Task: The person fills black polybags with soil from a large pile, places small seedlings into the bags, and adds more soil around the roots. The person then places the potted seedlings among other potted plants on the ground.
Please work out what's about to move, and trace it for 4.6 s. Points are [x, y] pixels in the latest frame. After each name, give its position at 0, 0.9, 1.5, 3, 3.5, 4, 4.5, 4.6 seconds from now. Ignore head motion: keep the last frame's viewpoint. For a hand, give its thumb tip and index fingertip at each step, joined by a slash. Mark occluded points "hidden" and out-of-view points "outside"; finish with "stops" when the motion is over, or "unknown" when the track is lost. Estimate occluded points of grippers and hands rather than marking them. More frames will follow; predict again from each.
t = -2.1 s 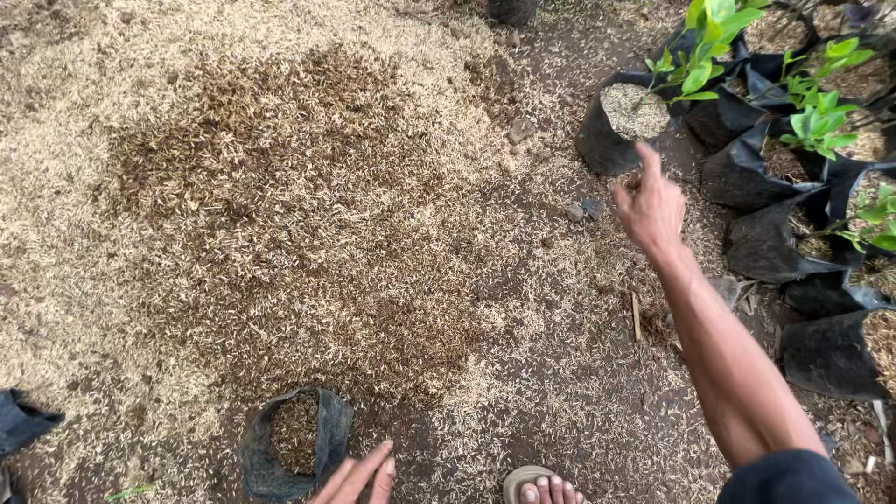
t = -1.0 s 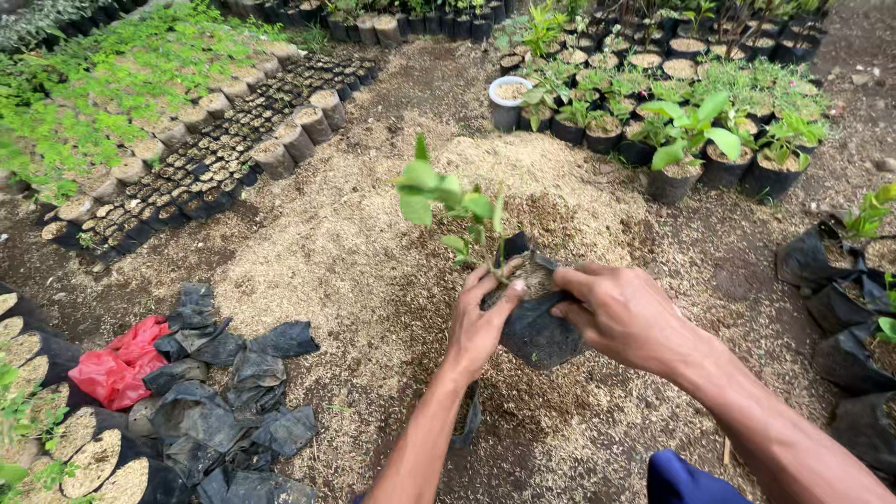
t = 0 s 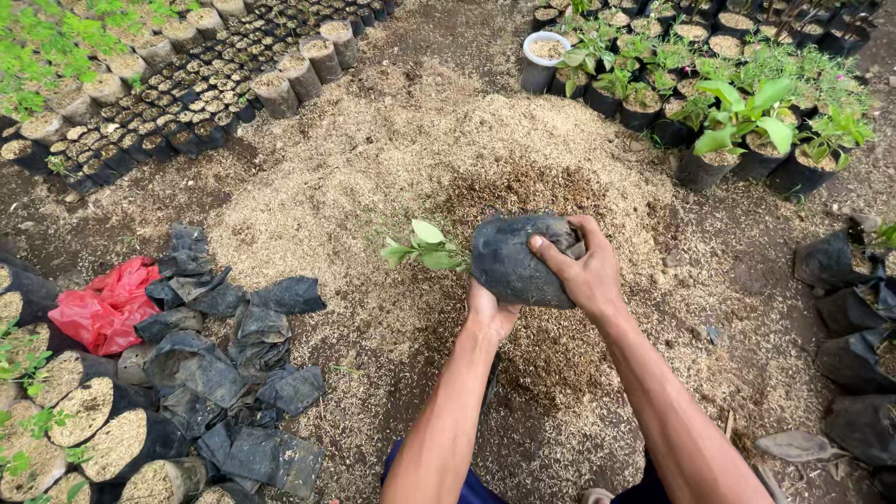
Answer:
green leafy seedling with root ball: [431, 249] [449, 253] [456, 265] [454, 250] [503, 197] [547, 187] [538, 187] [548, 193]
dusty black polybag: [525, 260] [529, 258] [623, 225] hidden hidden hidden hidden hidden
left hand: [490, 255]/[513, 248] [497, 247]/[526, 244] [451, 254]/[452, 273] [451, 242]/[451, 247] [524, 255]/[489, 220] [507, 241]/[473, 241] [548, 266]/[500, 220] [535, 262]/[491, 226]
right hand: [536, 245]/[559, 227] [580, 261]/[586, 250] [648, 247]/[649, 244] [547, 250]/[569, 222] [549, 228]/[557, 219] [590, 209]/[579, 215] [579, 210]/[572, 223] [571, 209]/[580, 213]

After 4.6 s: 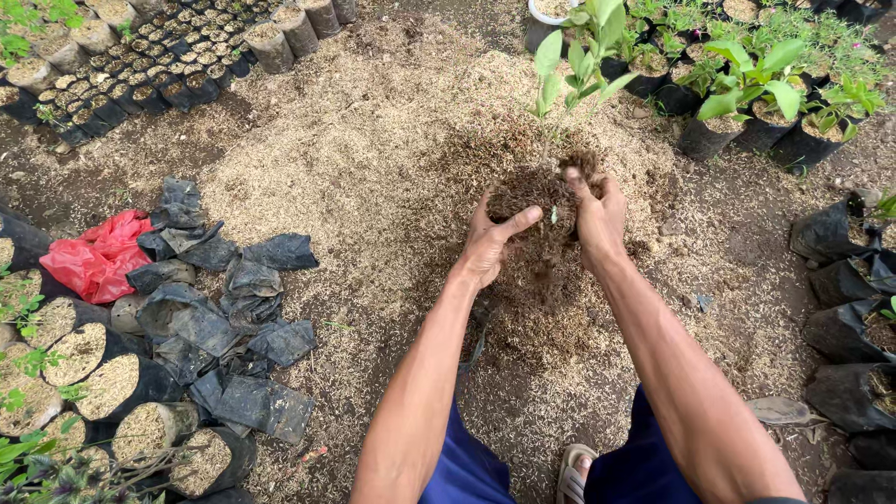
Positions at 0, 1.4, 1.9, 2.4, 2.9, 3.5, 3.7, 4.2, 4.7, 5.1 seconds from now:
green leafy seedling with root ball: [553, 147] [556, 158] [534, 210] [499, 231] [522, 260] [426, 303] [419, 313] [443, 289] [450, 282] [448, 277]
open black polybag with soil: [475, 343] [475, 343] [466, 335] [466, 360] [457, 351] [450, 358] [447, 356] [446, 358] [450, 348] [454, 341]
left hand: [534, 216]/[494, 184] [515, 194]/[492, 161] [457, 353]/[463, 342] [456, 364]/[465, 353] [448, 347]/[423, 312] [427, 344]/[427, 340] [426, 346]/[427, 339] [434, 375]/[421, 355] [435, 373]/[422, 352] [418, 343]/[421, 346]
right hand: [576, 167]/[585, 175] [540, 188]/[554, 159] [515, 255]/[524, 215] [490, 282]/[501, 222] [507, 310]/[505, 261] [463, 362]/[461, 321] [450, 364]/[450, 322] [441, 356]/[458, 318] [493, 337]/[481, 324] [494, 329]/[497, 331]

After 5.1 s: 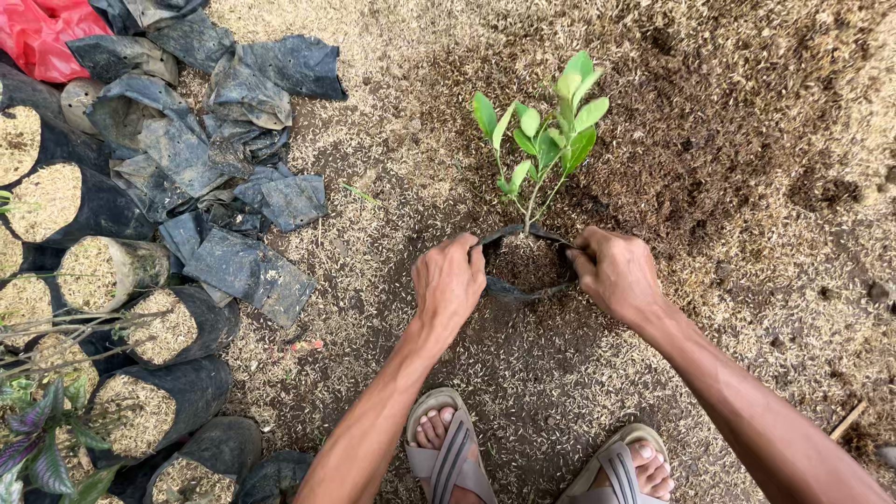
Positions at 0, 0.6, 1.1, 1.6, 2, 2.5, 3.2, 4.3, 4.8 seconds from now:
green leafy seedling with root ball: [538, 161] [518, 154] [517, 220] [539, 254] [540, 255] [530, 261] [526, 236] [521, 235] [527, 231]
open black polybag with soil: [528, 263] [513, 251] [510, 262] [505, 255] [507, 239] [539, 262] [539, 262] [539, 262] [523, 278]
left hand: [470, 245]/[472, 248] [472, 242]/[474, 240] [475, 242]/[470, 234] [474, 249]/[476, 239] [484, 250]/[480, 238] [546, 271]/[542, 218] [525, 247]/[514, 231] [521, 246]/[506, 248] [533, 249]/[513, 230]
right hand: [581, 253]/[582, 256] [522, 263]/[524, 226] [523, 267]/[524, 234] [538, 271]/[538, 232] [519, 266]/[520, 221] [531, 267]/[513, 225] [616, 207]/[637, 178] [533, 285]/[559, 284] [561, 288]/[536, 284]

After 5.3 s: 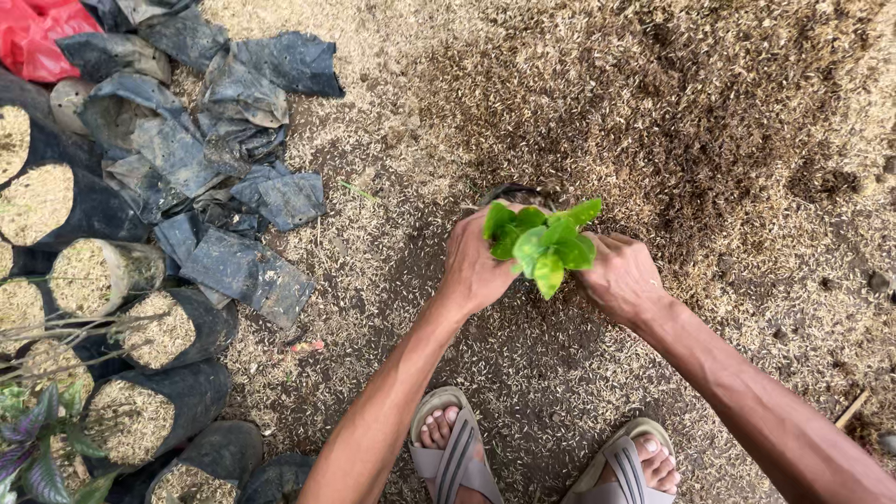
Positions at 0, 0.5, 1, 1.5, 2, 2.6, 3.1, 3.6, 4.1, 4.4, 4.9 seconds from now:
green leafy seedling with root ball: [539, 244] [529, 247] [512, 266] [510, 271] [508, 265] [524, 255] [589, 304] [604, 340] [603, 334] [596, 332] [607, 338]
open black polybag with soil: [529, 232] [528, 251] [528, 251] [528, 251] [528, 251] [528, 251] [528, 251] [528, 251] [528, 251] [521, 251] [519, 245]
left hand: [531, 245]/[527, 229] [533, 246]/[542, 227] [522, 268]/[529, 238] [522, 272]/[528, 240] [518, 268]/[528, 235] [535, 257]/[535, 213] [571, 302]/[567, 262] [573, 328]/[585, 292] [589, 328]/[585, 285] [585, 328]/[578, 283] [595, 334]/[593, 279]
right hand: [583, 263]/[567, 257] [613, 280]/[634, 235] [790, 168]/[798, 175] [842, 92]/[824, 115] [860, 48]/[841, 57] [689, 153]/[718, 110] [644, 175]/[645, 133] [530, 266]/[521, 230] [510, 228]/[489, 209] [504, 216]/[491, 215] [595, 174]/[596, 144]

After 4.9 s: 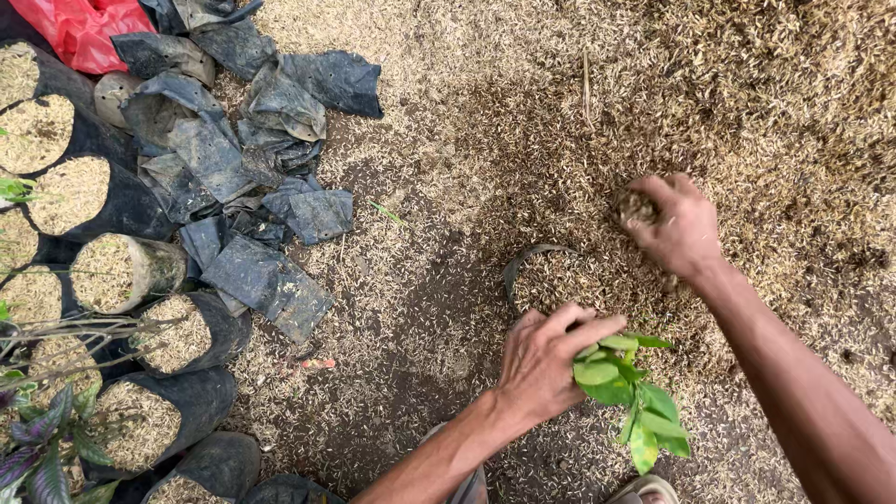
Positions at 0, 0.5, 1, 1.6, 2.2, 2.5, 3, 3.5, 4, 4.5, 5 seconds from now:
green leafy seedling with root ball: [629, 389] [615, 399] [574, 269] [563, 283] [570, 270] [572, 278] stops
open black polybag with soil: [543, 281] [543, 281] [558, 300] [549, 297] stops
left hand: [614, 382]/[618, 327] [596, 386]/[602, 351] [572, 280]/[562, 246] [499, 285]/[495, 276] [502, 280]/[492, 271] [510, 304]/[502, 286] [515, 290]/[504, 267] [509, 298]/[507, 279] [533, 303]/[533, 261] [499, 290]/[494, 253] [512, 255]/[510, 253]
right hand: [626, 221]/[628, 191] [566, 278]/[529, 262] [584, 325]/[569, 302] [598, 305]/[612, 289] [587, 283]/[592, 283] [572, 297]/[572, 270] [557, 287]/[557, 271] [558, 288]/[551, 273] [561, 297]/[565, 271] [595, 298]/[602, 281] [568, 265]/[563, 242]

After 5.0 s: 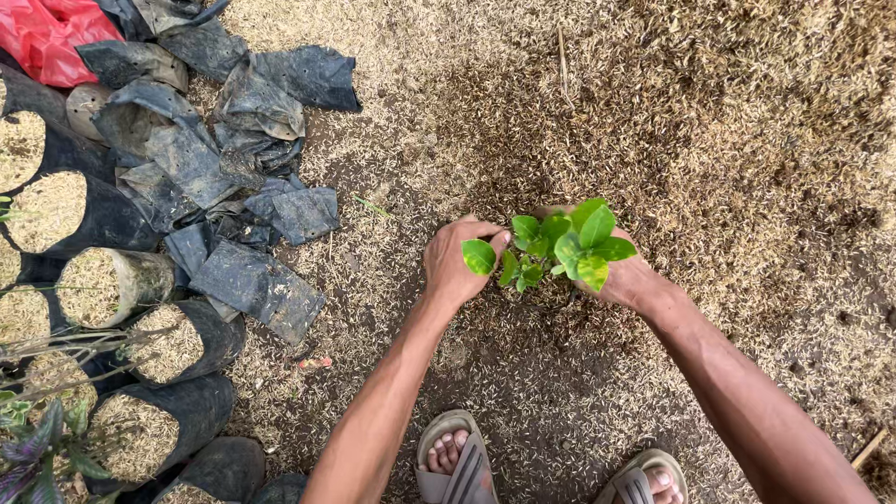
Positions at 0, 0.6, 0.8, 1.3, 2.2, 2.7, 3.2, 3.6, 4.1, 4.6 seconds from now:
green leafy seedling with root ball: [553, 246] [553, 246] [553, 246] [553, 246] [553, 246] [543, 277] [551, 277] [543, 261] [541, 259] [530, 273]
left hand: [502, 240]/[500, 239] [485, 262]/[485, 247] [492, 257]/[485, 240] [492, 273]/[484, 241] [502, 293]/[490, 264] [489, 276]/[488, 287] [502, 270]/[505, 258] [482, 266]/[479, 253] [531, 297]/[498, 236] [554, 277]/[548, 274]
right hand: [557, 246]/[552, 224] [566, 271]/[565, 261] [557, 309]/[556, 289] [537, 330]/[514, 293] [582, 308]/[587, 292] [570, 281]/[562, 267] [574, 262]/[585, 230] [571, 262]/[568, 249] [593, 246]/[604, 203] [660, 225]/[656, 227]

